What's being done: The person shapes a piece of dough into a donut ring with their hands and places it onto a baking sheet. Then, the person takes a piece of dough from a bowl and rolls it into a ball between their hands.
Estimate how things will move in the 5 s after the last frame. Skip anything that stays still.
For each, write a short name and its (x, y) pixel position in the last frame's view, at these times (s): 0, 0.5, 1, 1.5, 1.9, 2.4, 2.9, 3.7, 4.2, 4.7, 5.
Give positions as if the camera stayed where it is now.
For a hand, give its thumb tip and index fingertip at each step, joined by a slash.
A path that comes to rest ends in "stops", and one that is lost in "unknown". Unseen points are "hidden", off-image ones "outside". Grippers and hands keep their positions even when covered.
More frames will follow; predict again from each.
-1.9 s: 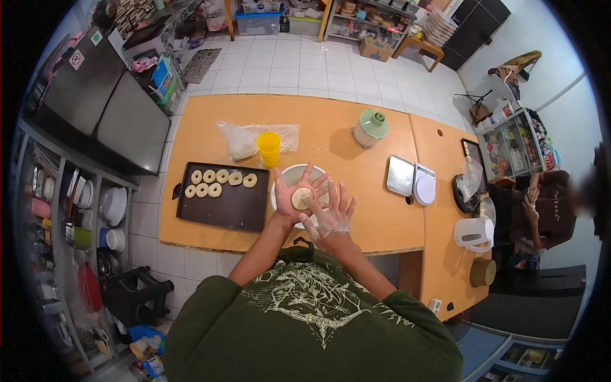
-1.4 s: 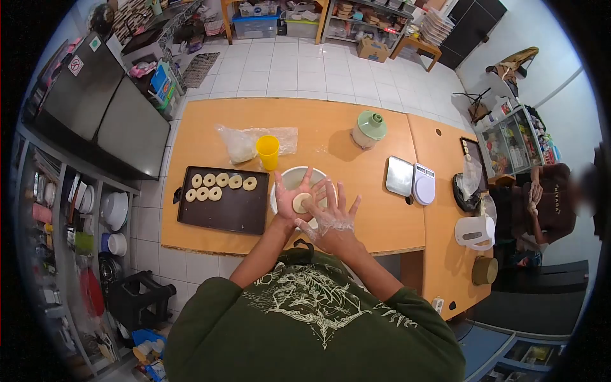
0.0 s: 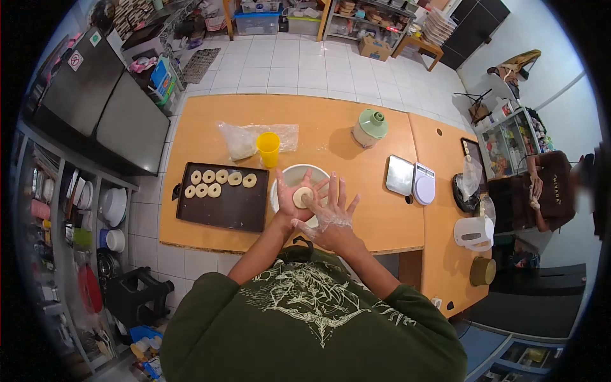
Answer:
left hand: (272, 168)/(311, 166) (270, 168)/(312, 163) (269, 167)/(309, 161) (269, 167)/(310, 161) (271, 169)/(313, 162) (273, 170)/(316, 164) (280, 171)/(322, 168) (282, 169)/(310, 176) (310, 189)/(310, 189) (308, 187)/(315, 186) (314, 192)/(320, 190)
right hand: (296, 221)/(307, 196) (295, 222)/(307, 195) (292, 222)/(304, 191) (294, 221)/(307, 192) (295, 223)/(305, 195) (298, 218)/(304, 194) (308, 206)/(308, 193) (318, 191)/(319, 187) (324, 186)/(322, 180) stops

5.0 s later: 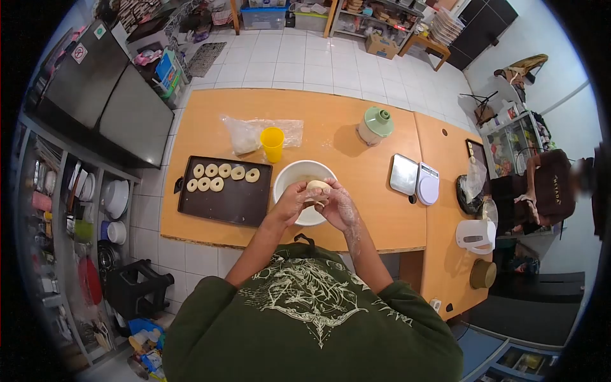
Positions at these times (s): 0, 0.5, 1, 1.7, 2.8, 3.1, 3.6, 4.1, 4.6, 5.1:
dough piece shaped as a donut: (318, 190) (320, 189) (319, 188) (320, 184) (317, 184) (318, 184) (320, 184) (318, 186) (308, 177) (316, 182)
left hand: (318, 188)/(324, 187) (317, 187)/(323, 187) (310, 183)/(319, 183) (315, 187)/(320, 184) (301, 179)/(308, 172) (302, 178)/(309, 170) (301, 178)/(309, 169) (312, 181)/(312, 172) (300, 174)/(302, 163) (308, 177)/(308, 168)

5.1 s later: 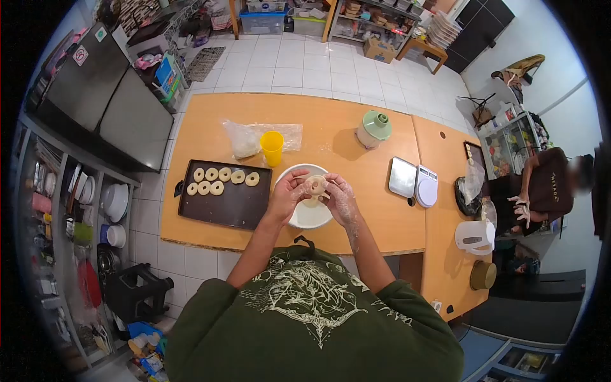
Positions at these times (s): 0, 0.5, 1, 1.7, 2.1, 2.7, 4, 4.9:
dough piece shaped as a donut: (316, 185) (314, 186) (315, 189) (315, 187) (310, 185) (312, 185) (298, 187) (247, 195)
left hand: (308, 180)/(308, 172) (306, 182)/(303, 170) (306, 182)/(303, 170) (314, 187)/(311, 175) (306, 182)/(304, 168) (297, 178)/(299, 170) (290, 186)/(288, 179) (238, 198)/(233, 188)
right hand: (326, 181)/(325, 176) (324, 179)/(321, 173) (326, 181)/(322, 172) (323, 177)/(320, 172) (317, 183)/(312, 184) (314, 185)/(310, 180) (304, 187)/(299, 183) (251, 189)/(247, 186)

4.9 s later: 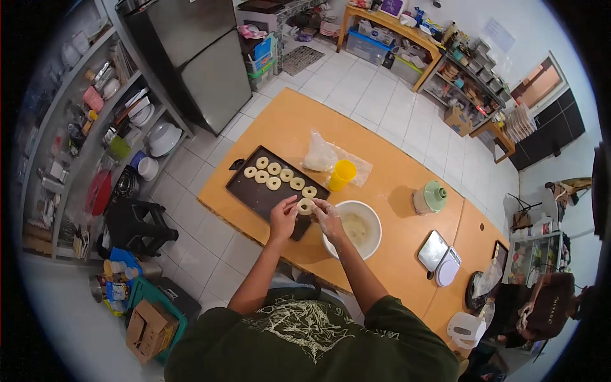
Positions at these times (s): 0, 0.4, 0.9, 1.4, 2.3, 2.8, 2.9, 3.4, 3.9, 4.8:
dough piece shaped as a donut: (305, 206) (288, 197) (284, 191) stops
left hand: (296, 205)/(296, 194) (281, 197)/(274, 182) (279, 189)/(269, 175) (281, 188)/(274, 173) (281, 195)/(275, 183) (289, 185)/(287, 176) (293, 183)/(292, 174) (313, 174)/(333, 182) (343, 187)/(360, 198) (349, 241)/(362, 217)
right hand: (313, 203)/(309, 198) (293, 193)/(291, 189) (288, 189)/(286, 186) (289, 189)/(288, 184) (287, 193)/(290, 185) (301, 188)/(305, 177) (307, 189)/(312, 177) (374, 202)/(358, 196) (389, 216)/(379, 211) (356, 228)/(359, 223)

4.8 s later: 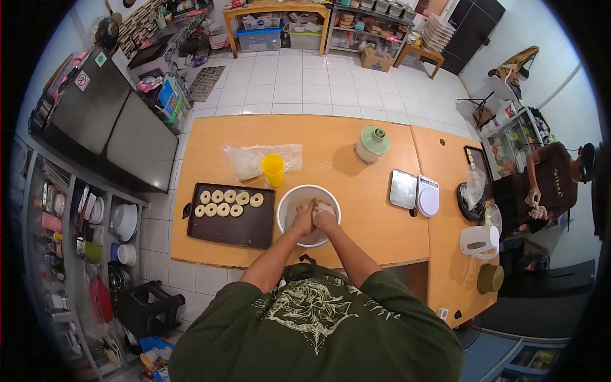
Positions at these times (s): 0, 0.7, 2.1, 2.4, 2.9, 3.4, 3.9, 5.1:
right hand: (313, 210)/(314, 203) (315, 213)/(318, 201) (320, 224)/(318, 221) (322, 213)/(324, 213) (315, 217)/(315, 208) (312, 218)/(311, 215) (311, 225)/(318, 225) (321, 201)/(317, 203)

